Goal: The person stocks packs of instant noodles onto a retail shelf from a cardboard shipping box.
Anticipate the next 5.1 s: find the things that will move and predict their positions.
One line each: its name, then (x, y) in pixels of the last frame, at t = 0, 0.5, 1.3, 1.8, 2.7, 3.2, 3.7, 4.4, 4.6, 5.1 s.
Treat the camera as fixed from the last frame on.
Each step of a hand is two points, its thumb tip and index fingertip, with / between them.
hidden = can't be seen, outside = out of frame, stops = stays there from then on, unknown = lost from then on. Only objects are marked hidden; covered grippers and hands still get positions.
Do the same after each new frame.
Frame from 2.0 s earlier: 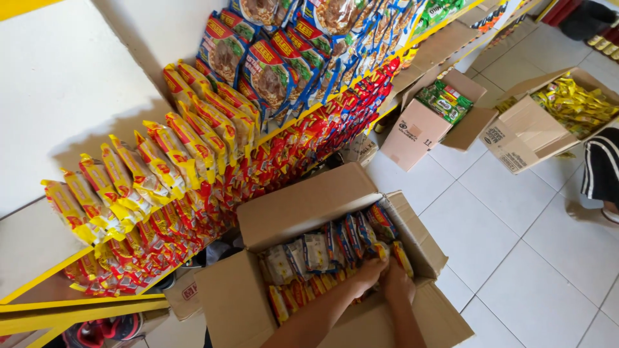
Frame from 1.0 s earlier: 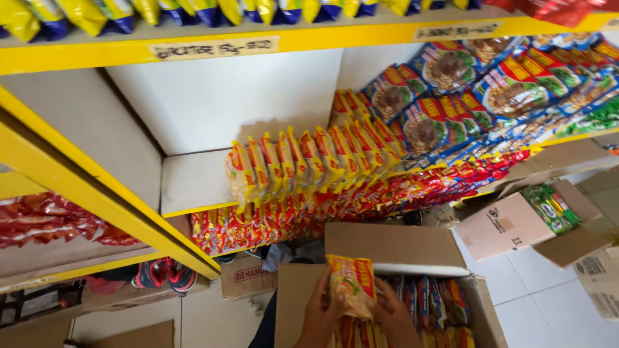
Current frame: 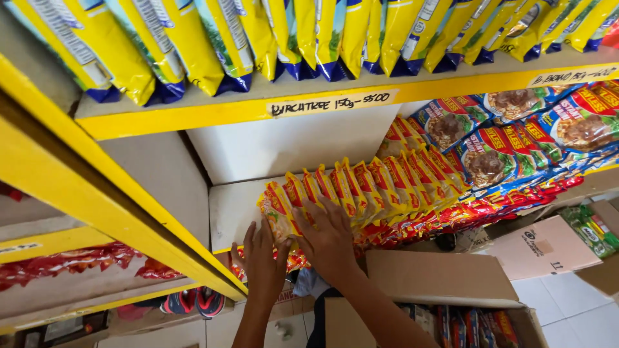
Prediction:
yellow and red noodle pack: (278, 213) (281, 210) (281, 203) (288, 201) stops
yellow and red noodle pack: hidden hidden hidden hidden hidden outside (405, 324) (272, 232) (263, 216) (269, 208)
left hand: (289, 241)/(264, 219) (289, 244)/(269, 215) (289, 244)/(267, 208) (371, 305)/(362, 286) (386, 347)/(385, 339) (400, 340)/(407, 323) outside/(395, 304) (287, 262)/(252, 233) (273, 246)/(249, 222) (277, 243)/(259, 217)
right hand: (298, 238)/(297, 211) (297, 237)/(297, 206) (301, 241)/(305, 209) (427, 308)/(428, 293) outside/(393, 346) outside (421, 339)/(414, 314) (305, 277)/(304, 241) (290, 253)/(285, 230) (288, 242)/(286, 222)

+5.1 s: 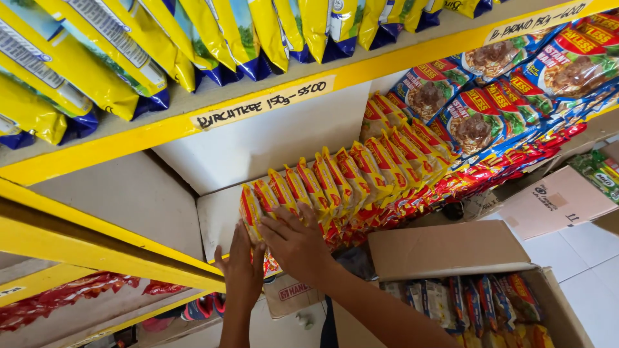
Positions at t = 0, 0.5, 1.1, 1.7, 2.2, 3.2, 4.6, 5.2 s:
yellow and red noodle pack: hidden hidden hidden hidden hidden (393, 307) (368, 288) (256, 258)
left hand: (263, 245)/(242, 224) (264, 243)/(249, 222) (265, 243)/(245, 222) (269, 242)/(242, 217) (401, 303)/(391, 284) (391, 291)/(391, 293) (391, 329)/(347, 280) (271, 285)/(229, 263)
right hand: (268, 243)/(262, 225) (270, 244)/(265, 223) (312, 242)/(308, 223) (384, 258)/(381, 240) (416, 313)/(410, 309) (404, 320)/(409, 299) (388, 314)/(389, 283) (285, 286)/(272, 273)

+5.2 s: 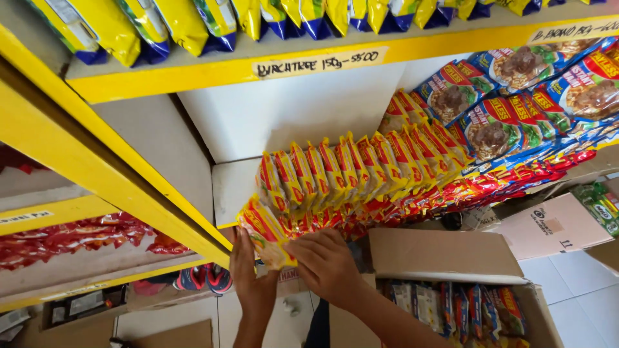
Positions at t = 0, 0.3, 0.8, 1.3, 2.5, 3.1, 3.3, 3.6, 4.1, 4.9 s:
yellow and red noodle pack: (265, 232) (252, 194) (252, 188) (255, 186) stops
yellow and red noodle pack: hidden hidden hidden hidden hidden hidden hidden hidden (406, 331) (405, 277)
left hand: (280, 258)/(244, 229) (262, 230)/(239, 206) (263, 226)/(243, 200) (269, 229)/(246, 198) (411, 326)/(405, 314) (389, 320)/(383, 304) (390, 332)/(385, 308) (383, 328)/(384, 320) (409, 315)/(409, 305) (388, 292)/(376, 259)
right hand: (298, 259)/(289, 244) (268, 224)/(260, 210) (262, 220)/(258, 202) (256, 224)/(261, 196) (413, 318)/(411, 314) outside outside outside/(384, 347) (407, 330)/(407, 321) (409, 311)/(425, 275)

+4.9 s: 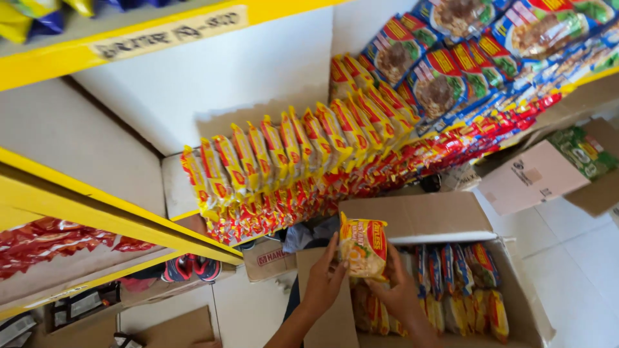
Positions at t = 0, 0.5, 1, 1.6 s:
yellow and red noodle pack: (363, 246) (221, 226) (162, 192) (161, 187)
left hand: (345, 264)/(333, 233) (245, 261)/(196, 230) (191, 221)/(166, 202) (190, 219)/(152, 198)
right hand: (367, 279)/(384, 243) (250, 256)/(250, 228) (177, 218)/(168, 194) (186, 219)/(176, 189)

